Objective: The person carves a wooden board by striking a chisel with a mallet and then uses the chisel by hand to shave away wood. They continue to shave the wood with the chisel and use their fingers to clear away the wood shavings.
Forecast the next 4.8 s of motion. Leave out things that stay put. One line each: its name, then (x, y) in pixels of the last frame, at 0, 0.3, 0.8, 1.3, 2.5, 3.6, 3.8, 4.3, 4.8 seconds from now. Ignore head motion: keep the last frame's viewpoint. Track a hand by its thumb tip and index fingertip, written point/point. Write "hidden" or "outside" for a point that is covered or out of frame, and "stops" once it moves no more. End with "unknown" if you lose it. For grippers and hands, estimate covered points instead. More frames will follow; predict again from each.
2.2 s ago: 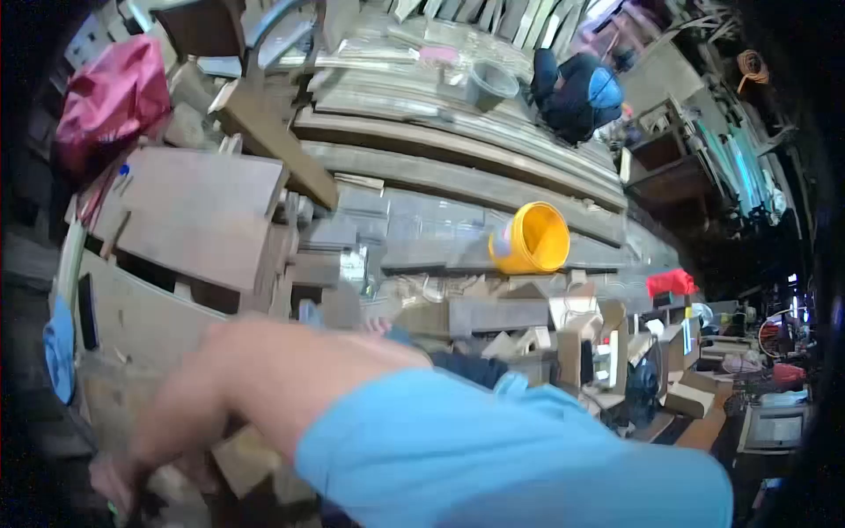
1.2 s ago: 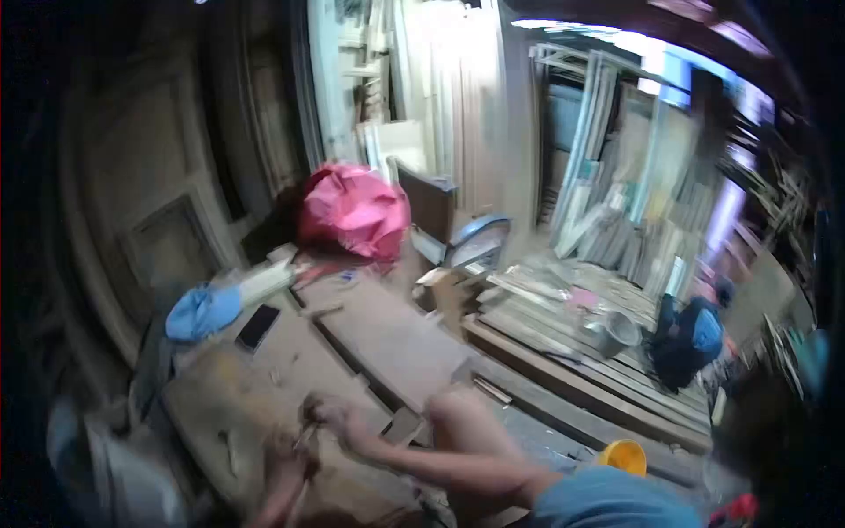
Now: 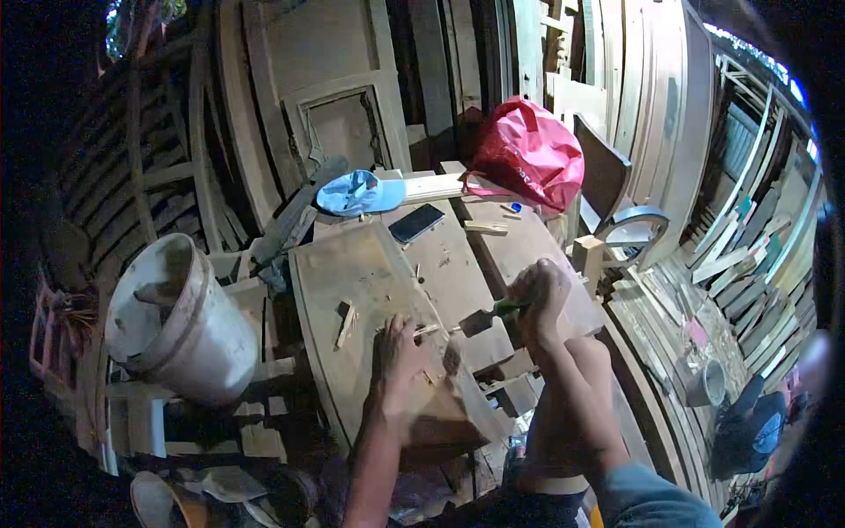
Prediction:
green-handled chisel: (499, 309) (486, 301) (475, 290) (459, 283) (445, 355) (493, 331) (494, 325) (497, 312) (492, 317)
small wooden peg: (425, 330) (431, 331) (433, 333) (427, 333) (430, 335) (440, 329) (443, 331) (439, 333) (439, 339)
left hand: (426, 337)/(419, 323) (430, 337)/(423, 326) (431, 339)/(425, 326) (426, 345)/(419, 331) (426, 340)/(427, 330) (439, 333)/(431, 326) (445, 331)/(435, 322) (443, 334)/(437, 329) (439, 338)/(434, 333)
right hand: (542, 259)/(531, 273) (509, 251)/(502, 264) (476, 242)/(475, 263) (441, 242)/(451, 256) (426, 366)/(436, 355) (502, 301)/(509, 303) (502, 292)/(507, 296) (509, 280)/(508, 291) (498, 283)/(497, 293)

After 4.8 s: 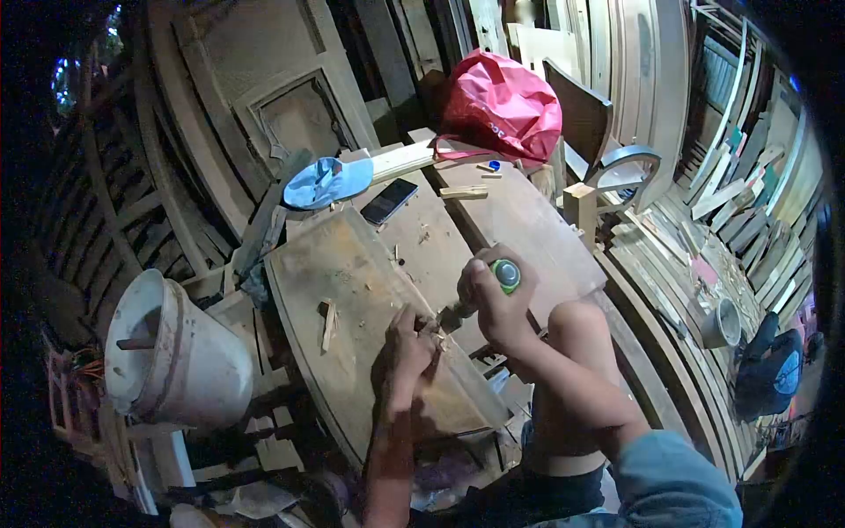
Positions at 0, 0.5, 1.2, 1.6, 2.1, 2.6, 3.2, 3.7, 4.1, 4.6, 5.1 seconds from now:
right hand: (471, 262)/(472, 273) (469, 259)/(471, 274) (459, 263)/(463, 279) (457, 264)/(460, 280) (454, 271)/(458, 285) (452, 263)/(457, 276) (456, 267)/(461, 281) (452, 268)/(458, 281) (470, 257)/(472, 273) (466, 262)/(470, 278) (457, 270)/(463, 280)

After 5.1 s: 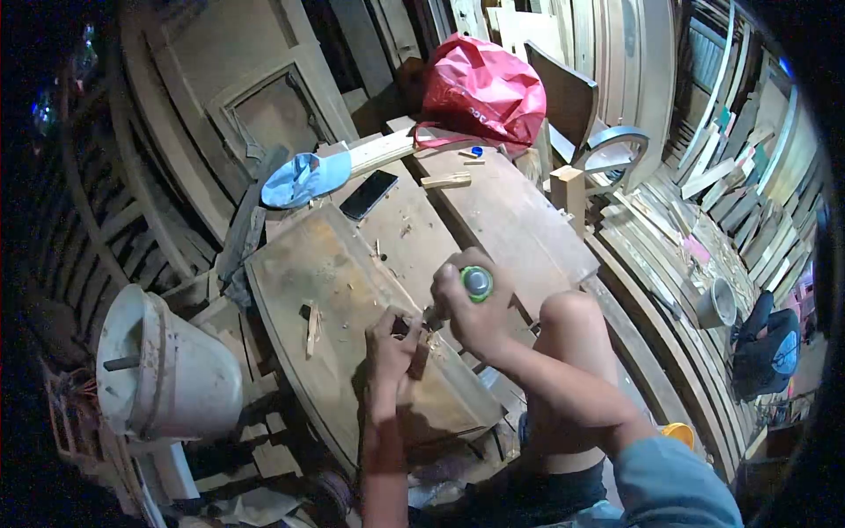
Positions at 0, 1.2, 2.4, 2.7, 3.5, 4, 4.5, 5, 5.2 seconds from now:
green-handled chisel: (448, 304) (450, 307) (463, 298) (467, 296) (463, 303) (460, 314) (464, 297) (469, 306) (465, 304)
left hand: (418, 317)/(407, 319) (416, 322)/(410, 321) (420, 331)/(412, 325) (419, 337)/(416, 331) (420, 333)/(414, 325) (418, 329)/(414, 324) stops
right hand: (437, 268)/(444, 279) (435, 273)/(442, 285) (452, 255)/(456, 266) (456, 253)/(459, 268) (449, 270)/(454, 284) (445, 280)/(451, 292) (455, 259)/(460, 274) (453, 272)/(458, 285) (453, 274)/(456, 287)

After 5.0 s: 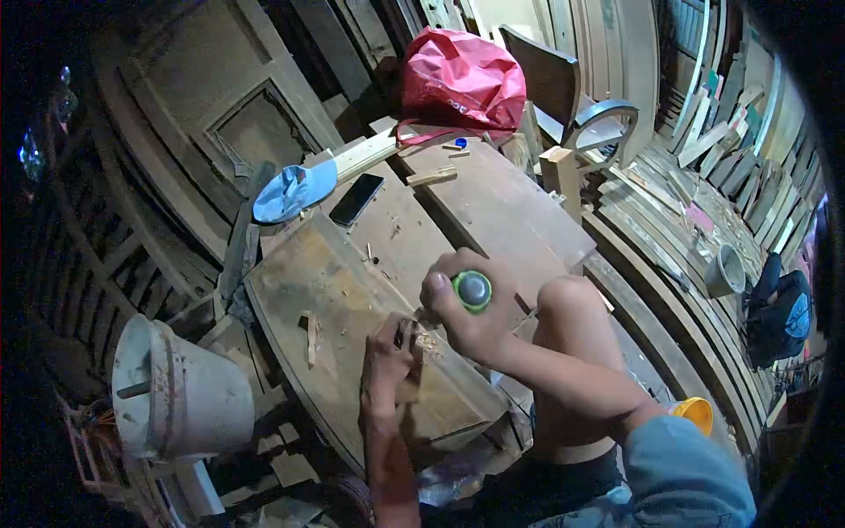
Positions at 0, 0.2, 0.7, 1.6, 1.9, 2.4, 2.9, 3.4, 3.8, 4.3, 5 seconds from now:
green-handled chisel: (445, 306) (441, 304) (440, 311) (431, 313) (429, 316) (433, 319) (429, 304) (432, 302) stops
right hand: (424, 274)/(432, 286) (425, 275)/(430, 288) (418, 276)/(424, 286) (409, 286)/(418, 292) (402, 285)/(417, 295) (405, 283)/(416, 293) (406, 284)/(418, 292) (411, 273)/(422, 285) (420, 268)/(429, 281) stops

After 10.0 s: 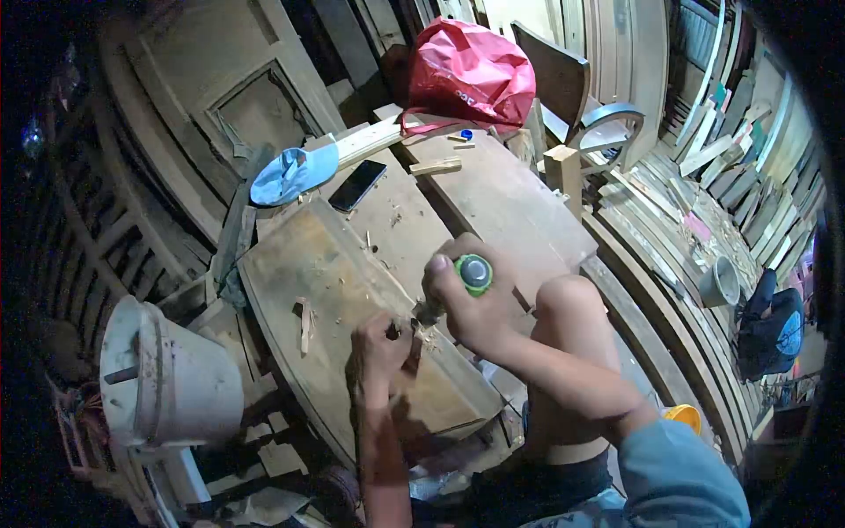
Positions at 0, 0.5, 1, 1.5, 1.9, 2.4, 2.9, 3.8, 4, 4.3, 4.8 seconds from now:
green-handled chisel: (445, 297) (447, 295) (447, 302) (446, 304) (439, 317) (433, 311) (441, 303) stops
right hand: (432, 255)/(438, 270) (429, 261)/(439, 275) (429, 267)/(440, 281) (425, 272)/(433, 283) (424, 291)/(431, 302) (417, 281)/(424, 294) (421, 279)/(432, 289) (421, 276)/(432, 288) (420, 273)/(431, 285) stops

